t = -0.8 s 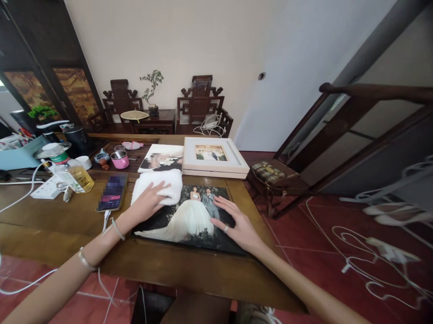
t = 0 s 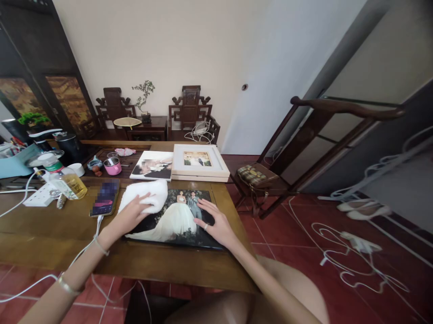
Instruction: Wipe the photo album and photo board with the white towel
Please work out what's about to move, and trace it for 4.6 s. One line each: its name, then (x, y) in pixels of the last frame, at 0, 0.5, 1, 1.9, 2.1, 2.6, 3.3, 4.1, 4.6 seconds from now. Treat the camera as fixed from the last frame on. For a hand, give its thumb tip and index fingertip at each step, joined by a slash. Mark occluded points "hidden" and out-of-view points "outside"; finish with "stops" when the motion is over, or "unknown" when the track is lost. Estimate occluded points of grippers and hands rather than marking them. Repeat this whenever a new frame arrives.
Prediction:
folded white towel: (144, 197) (146, 228) (149, 225) (143, 210) (144, 211) (145, 194) (151, 202) (157, 205) (154, 221)
left hand: (150, 212)/(155, 210) (144, 244)/(149, 253) (153, 240)/(154, 245) (150, 226)/(151, 230) (151, 228)/(151, 231) (157, 207)/(164, 204) (155, 217)/(166, 215) (163, 222)/(173, 219) (160, 243)/(168, 243)

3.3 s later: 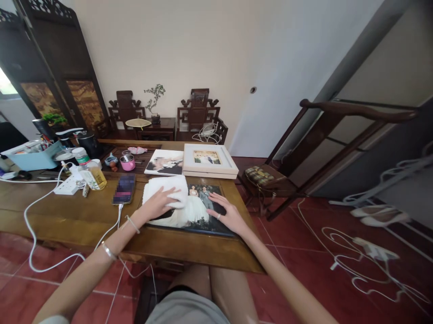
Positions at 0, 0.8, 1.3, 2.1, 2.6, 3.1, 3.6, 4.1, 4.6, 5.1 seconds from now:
folded white towel: (166, 193) (171, 196) (170, 209) (164, 202) (165, 204) (163, 187) (171, 218) (166, 195) (165, 189) (160, 218)
left hand: (170, 207)/(180, 205) (177, 211)/(186, 209) (175, 227)/(182, 229) (170, 219)/(170, 220) (172, 222)/(177, 221) (168, 198)/(174, 196) (169, 237)/(178, 238) (172, 209)/(178, 207) (171, 202)/(177, 201) (161, 236)/(171, 238)

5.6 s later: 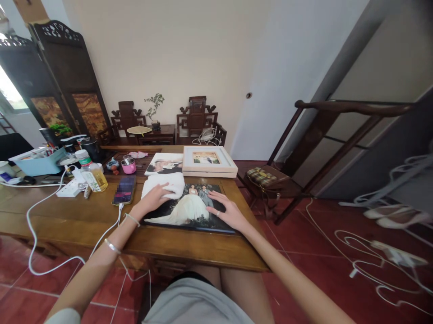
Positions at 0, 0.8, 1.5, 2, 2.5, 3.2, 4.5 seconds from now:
folded white towel: (164, 187) (173, 188) (181, 190) (187, 209) (186, 187) (174, 199) (186, 201)
left hand: (170, 198)/(175, 197) (183, 199)/(188, 197) (189, 201)/(195, 199) (195, 227)/(202, 226) (196, 199)/(201, 195) (181, 214)/(188, 212) (196, 219)/(204, 216)
right hand: (207, 208)/(206, 196) (209, 205)/(206, 197) (209, 205)/(206, 197) (210, 204)/(205, 196) (208, 202)/(204, 193) (211, 200)/(205, 192) (218, 191)/(208, 190)

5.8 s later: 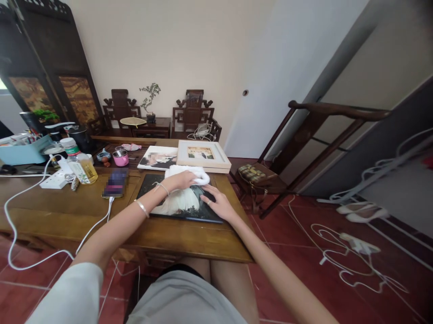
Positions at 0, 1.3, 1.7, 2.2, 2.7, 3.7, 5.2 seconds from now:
folded white towel: (187, 176) (154, 178) (148, 201) (150, 177) (146, 210) (153, 193) (148, 187)
left hand: (197, 183)/(197, 185) (164, 190)/(167, 189) (154, 219)/(162, 218) (158, 190)/(162, 189) (150, 231)/(157, 231) (160, 208)/(165, 209) (153, 201)/(160, 201)

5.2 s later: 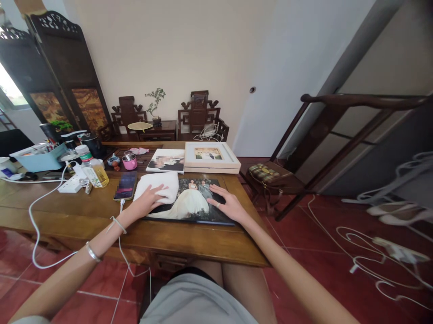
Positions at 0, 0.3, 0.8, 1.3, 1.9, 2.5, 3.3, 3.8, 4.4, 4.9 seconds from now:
folded white towel: (157, 189) (157, 188) (158, 189) (164, 188) (160, 210) (160, 215) (156, 206) (158, 179) (160, 207) (171, 192)
left hand: (163, 203)/(169, 203) (163, 202)/(169, 203) (164, 203)/(171, 203) (174, 201)/(179, 201) (164, 228)/(172, 228) (162, 236)/(172, 239) (160, 224)/(168, 225) (167, 191)/(169, 190) (167, 227)/(175, 228) (184, 208)/(189, 207)

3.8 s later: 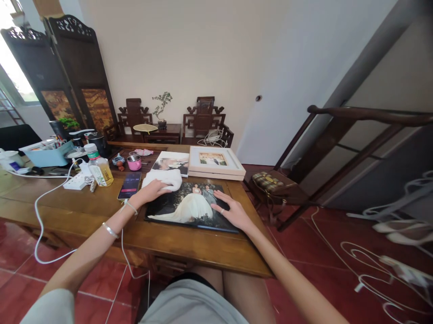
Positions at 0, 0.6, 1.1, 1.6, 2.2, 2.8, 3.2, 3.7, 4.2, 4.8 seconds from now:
folded white towel: (162, 181) (163, 209) (175, 194) (180, 188) (186, 203) (196, 215) (204, 202) (186, 195) (195, 183) (161, 184)
left hand: (171, 192)/(173, 192) (170, 229)/(178, 230) (187, 211)/(192, 210) (192, 203)/(196, 204) (197, 220)/(201, 221) (210, 235)/(211, 233) (216, 219)/(223, 218) (198, 206)/(202, 206) (206, 191)/(207, 192) (168, 195)/(172, 194)
right hand: (212, 204)/(211, 194) (212, 204)/(210, 193) (212, 204)/(211, 194) (212, 204)/(211, 193) (215, 201)/(210, 194) (217, 202)/(210, 193) (231, 191)/(217, 188) (215, 202)/(210, 194) stops

